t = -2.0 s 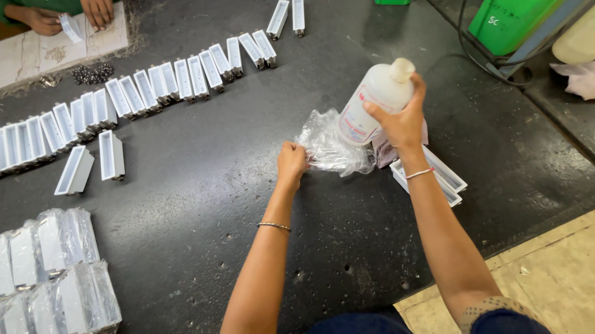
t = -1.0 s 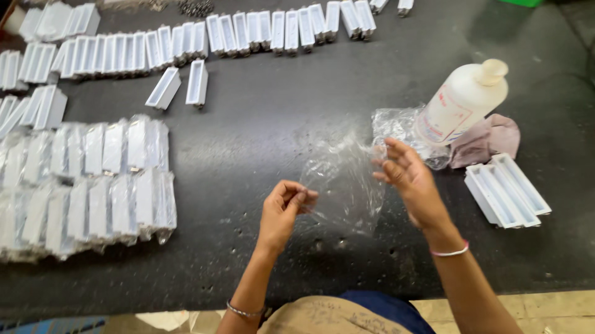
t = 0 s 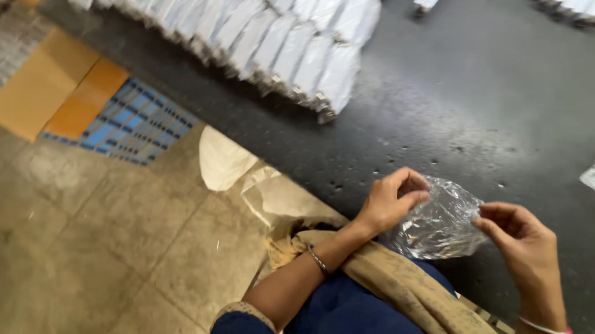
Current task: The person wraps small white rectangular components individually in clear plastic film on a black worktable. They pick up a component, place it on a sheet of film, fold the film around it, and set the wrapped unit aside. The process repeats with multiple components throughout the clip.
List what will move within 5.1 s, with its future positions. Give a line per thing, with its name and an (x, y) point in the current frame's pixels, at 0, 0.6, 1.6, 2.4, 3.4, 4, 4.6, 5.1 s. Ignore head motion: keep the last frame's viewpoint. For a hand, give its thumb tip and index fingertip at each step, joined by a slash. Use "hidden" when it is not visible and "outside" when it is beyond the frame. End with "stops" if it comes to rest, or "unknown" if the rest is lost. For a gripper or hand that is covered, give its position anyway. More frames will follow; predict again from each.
clear plastic film sheet: (439, 221) (374, 173) (385, 149) (408, 156) (433, 164) (442, 166) (451, 167) (465, 178)
left hand: (428, 194)/(427, 185) (351, 134)/(351, 133) (379, 105)/(377, 101) (399, 107)/(394, 109) (437, 114)/(429, 111) (472, 199)/(482, 151) (476, 211)/(487, 151) (497, 235)/(498, 177)
right hand: (480, 216)/(483, 206) (431, 186)/(425, 178) (417, 169)/(411, 157) (495, 180)/(488, 174) (466, 186)/(464, 193) (499, 194)/(501, 187) (508, 181)/(511, 176) outside

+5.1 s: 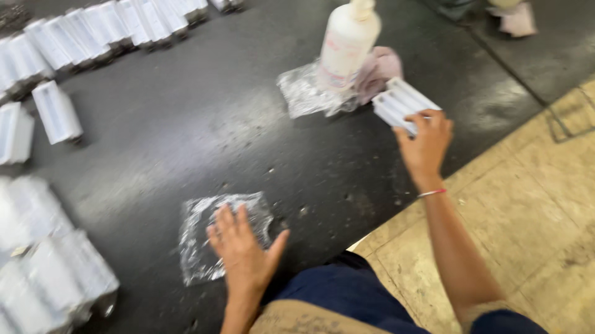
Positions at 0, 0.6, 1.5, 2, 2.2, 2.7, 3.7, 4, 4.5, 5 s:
clear plastic film sheet: (223, 237) (211, 239) (201, 254) (216, 228) (228, 222) (230, 225) (237, 228) (250, 225) (244, 229) (231, 259)
white rectangular component: (395, 114) (324, 183) (272, 221) (268, 207) (265, 204) (250, 211) (244, 221) (261, 222) (261, 227) (258, 240)
left hand: (284, 233)/(238, 208) (256, 245)/(239, 227) (250, 254)/(245, 249) (255, 256)/(250, 253) (262, 257)/(256, 251) (263, 256)/(259, 249) (225, 225)/(227, 195) (249, 230)/(221, 216) (242, 212)/(238, 212) (211, 243)/(201, 237)
right hand: (398, 128)/(406, 121) (334, 188)/(334, 191) (281, 231)/(278, 236) (280, 224)/(277, 231) (277, 226)/(273, 228) (279, 234)/(265, 224) (294, 246)/(288, 241) (290, 234)/(283, 224) (265, 221)/(259, 206) (239, 242)/(231, 227)

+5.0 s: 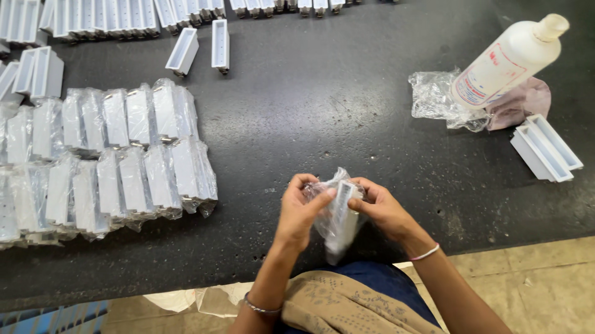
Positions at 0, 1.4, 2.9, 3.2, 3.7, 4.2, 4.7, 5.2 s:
clear plastic film sheet: (337, 213) (339, 207) (336, 226) (338, 220) (340, 232) (341, 234) stops
white rectangular component: (342, 213) (346, 212) (332, 235) (335, 227) (338, 241) stops
left hand: (329, 192)/(320, 183) (351, 217)/(334, 186) (340, 219)/(338, 195) (343, 212)/(337, 195) (342, 220)/(339, 207) (348, 223)/(339, 212) (352, 231)/(331, 212) (348, 236)/(322, 211)
right hand: (349, 202)/(340, 187) (357, 197)/(340, 180) (355, 235)/(343, 194) (360, 217)/(350, 200) (349, 201)/(351, 199) (355, 223)/(346, 211) (354, 238)/(337, 214) (349, 231)/(334, 216)

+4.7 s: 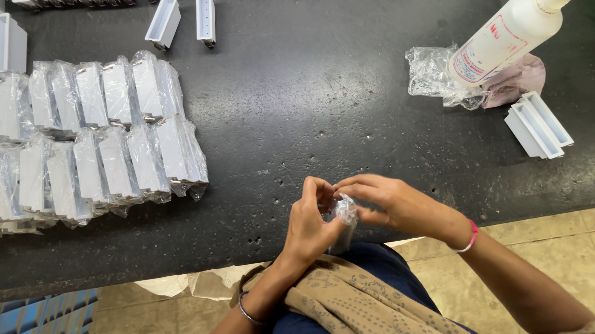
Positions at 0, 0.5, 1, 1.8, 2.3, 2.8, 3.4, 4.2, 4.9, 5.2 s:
left hand: (353, 210)/(330, 191) (349, 215)/(321, 190) (354, 224)/(352, 209) (353, 219)/(350, 201) (356, 219)/(352, 201) (355, 217)/(349, 204) (358, 217)/(355, 202) (360, 214)/(346, 184) (347, 220)/(333, 177) (352, 236)/(334, 192)
right hand: (355, 217)/(337, 192) (350, 210)/(334, 195) (355, 205)/(345, 197) (362, 212)/(349, 198) (361, 204)/(352, 198) (369, 208)/(352, 203) (370, 213)/(354, 200) (368, 207)/(353, 199) (354, 215)/(342, 195) (357, 213)/(353, 193)

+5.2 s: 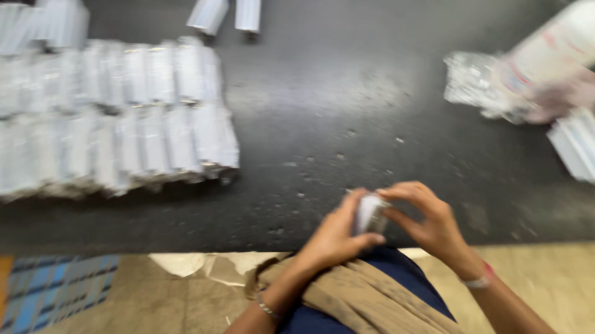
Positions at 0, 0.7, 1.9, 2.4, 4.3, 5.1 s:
white plastic bottle with red label: (549, 50) (549, 50) (549, 50) (549, 50) (549, 50) outside
clear plastic film sheet: (370, 215) (185, 66) (238, 83) stops
white rectangular component: (370, 215) (185, 66) (238, 83) stops
white rectangular component: (208, 15) (208, 15) (208, 15) outside hidden (397, 78)
left hand: (378, 235)/(364, 190) (190, 86)/(154, 63) (225, 15)/(212, 1) outside unknown
right hand: (387, 213)/(385, 192) (384, 209)/(377, 192) (373, 208)/(366, 195) (379, 200)/(378, 192) outside outside

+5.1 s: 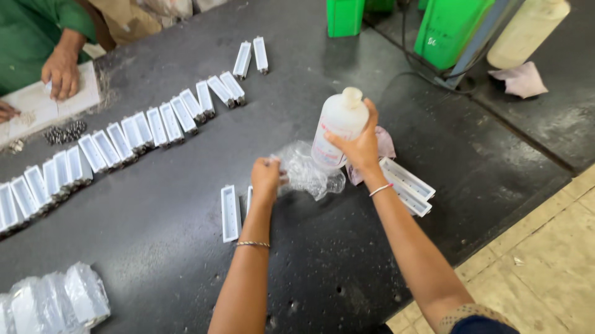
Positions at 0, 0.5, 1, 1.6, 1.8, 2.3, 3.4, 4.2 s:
white plastic bottle with red label: (338, 130) (343, 127) (338, 150) (323, 145) (318, 141) (312, 143) stops
clear plastic film sheet: (297, 167) (301, 157) (287, 131) (199, 206) (184, 235) (154, 296) outside outside
left hand: (280, 153)/(276, 155) (289, 170)/(290, 173) (272, 154)/(278, 151) (182, 225)/(160, 200) (167, 260)/(152, 231) (128, 328)/(118, 289) outside outside
right hand: (320, 135)/(364, 91) (320, 136)/(362, 99) (314, 168)/(353, 125) (292, 170)/(324, 121) (285, 161)/(317, 114) (281, 175)/(310, 155) (175, 312)/(183, 312) outside

